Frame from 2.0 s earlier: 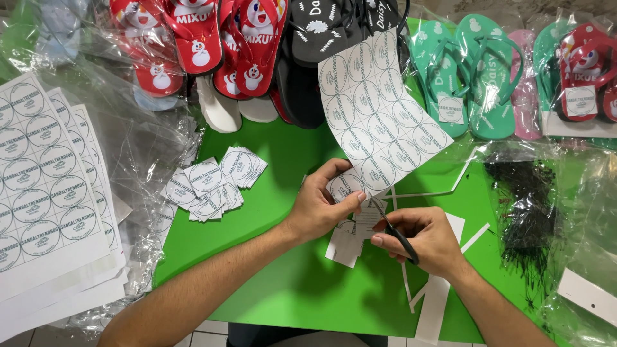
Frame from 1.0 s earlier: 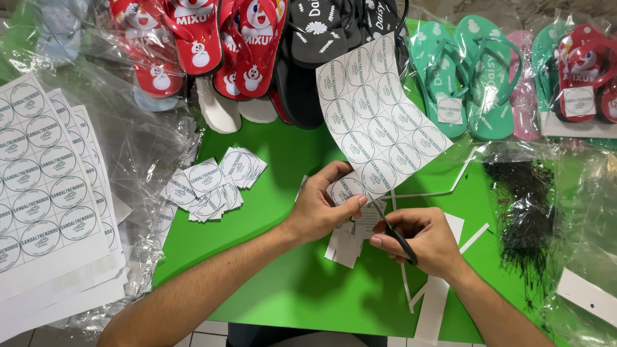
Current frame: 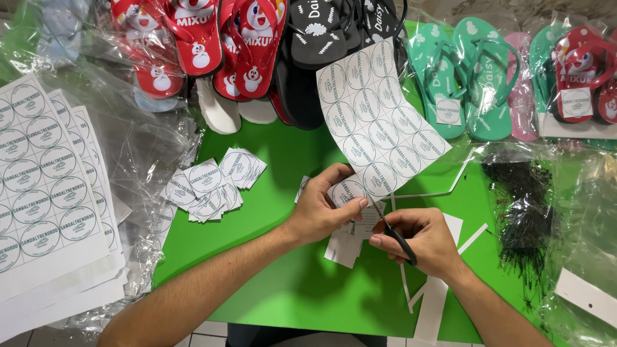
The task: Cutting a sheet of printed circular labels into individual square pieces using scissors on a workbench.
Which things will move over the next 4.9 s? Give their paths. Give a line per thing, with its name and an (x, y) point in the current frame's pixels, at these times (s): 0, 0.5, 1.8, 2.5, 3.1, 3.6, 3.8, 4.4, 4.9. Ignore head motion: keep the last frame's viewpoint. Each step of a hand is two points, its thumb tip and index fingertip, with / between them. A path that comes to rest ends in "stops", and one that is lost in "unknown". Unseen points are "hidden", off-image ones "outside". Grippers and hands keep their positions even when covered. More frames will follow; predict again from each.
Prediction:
sheet of printed circular labels: (375, 122) (375, 124) (375, 125) (376, 128) (376, 131) (377, 131) stops
left hand: (362, 199)/(363, 179) (363, 201)/(364, 181) (366, 206)/(365, 184) (368, 209)/(369, 184) (369, 209)/(368, 186) (370, 212)/(369, 187) (369, 213)/(368, 188) (371, 215)/(370, 188) (372, 218)/(369, 185)

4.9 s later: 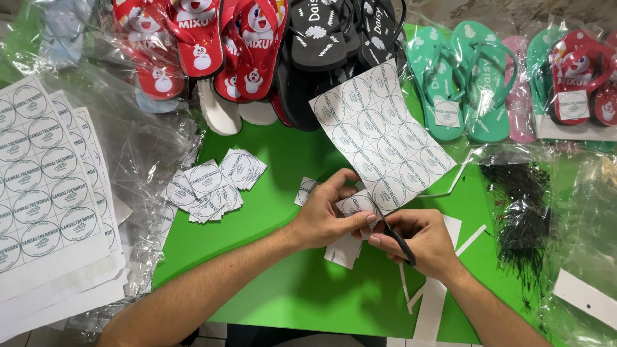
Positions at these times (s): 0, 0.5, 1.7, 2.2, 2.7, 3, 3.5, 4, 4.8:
sheet of printed circular labels: (379, 137) (378, 138) (378, 139) (378, 140) (369, 144) (370, 146) (371, 146) (363, 145) (346, 135)
black-handled scissors: (389, 229) (389, 230) (388, 230) (387, 231) (385, 235) (384, 236) (384, 236) (382, 241) (384, 233)
left hand: (371, 218)/(369, 185) (374, 220)/(372, 186) (375, 221)/(373, 188) (377, 221)/(374, 189) (363, 196)/(367, 191) (356, 188)/(358, 192) (359, 191)/(359, 191) (358, 188)/(359, 186) (342, 182)/(331, 163)
right hand: (370, 240)/(375, 232) (370, 241)/(374, 231) (369, 243)/(377, 233) (370, 244)/(376, 233) (366, 247)/(373, 239) (366, 249)/(373, 242) (367, 250)/(371, 238) (366, 255)/(368, 239) (367, 247)/(369, 235)

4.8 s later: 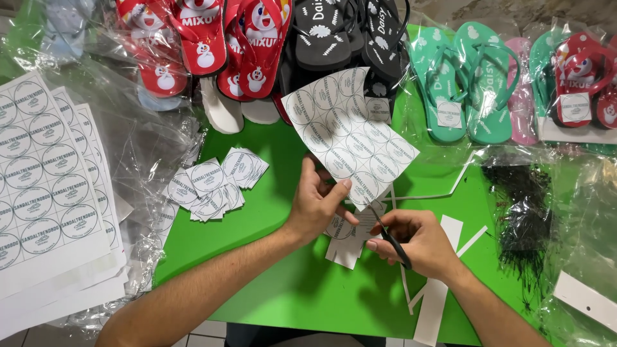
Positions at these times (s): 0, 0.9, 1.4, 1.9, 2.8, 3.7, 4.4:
sheet of printed circular labels: (349, 135) (340, 127) (351, 133) stops
left hand: (345, 182)/(334, 163) (349, 188)/(348, 184) (350, 203)/(357, 201) (356, 206)/(357, 211) (356, 204)/(356, 207) (361, 195)/(360, 197) (362, 195)/(360, 195)

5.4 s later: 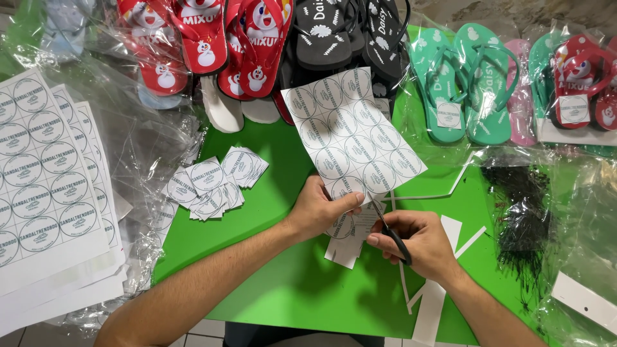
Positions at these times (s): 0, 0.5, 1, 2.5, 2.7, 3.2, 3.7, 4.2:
sheet of printed circular labels: (350, 134) (351, 133) (352, 134) (358, 139) (359, 138) (361, 139) (362, 137) (365, 141)
left hand: (362, 198)/(360, 198) (363, 198)/(361, 199) (362, 201)/(361, 200) (368, 204)/(366, 206) (369, 203)/(368, 206) (368, 205)/(368, 201) (370, 206)/(369, 206) (368, 210)/(368, 209)

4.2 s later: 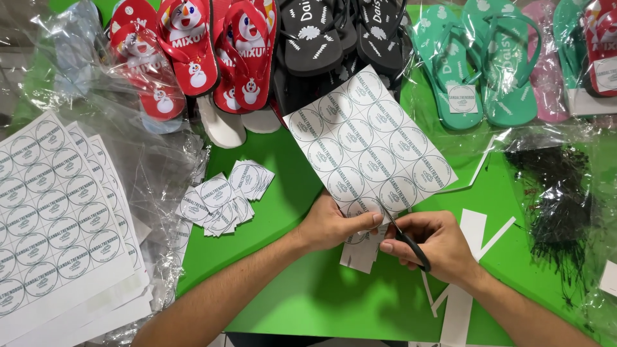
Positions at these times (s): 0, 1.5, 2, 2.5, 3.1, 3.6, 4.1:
sheet of printed circular labels: (366, 146) (370, 152) (372, 157) stops

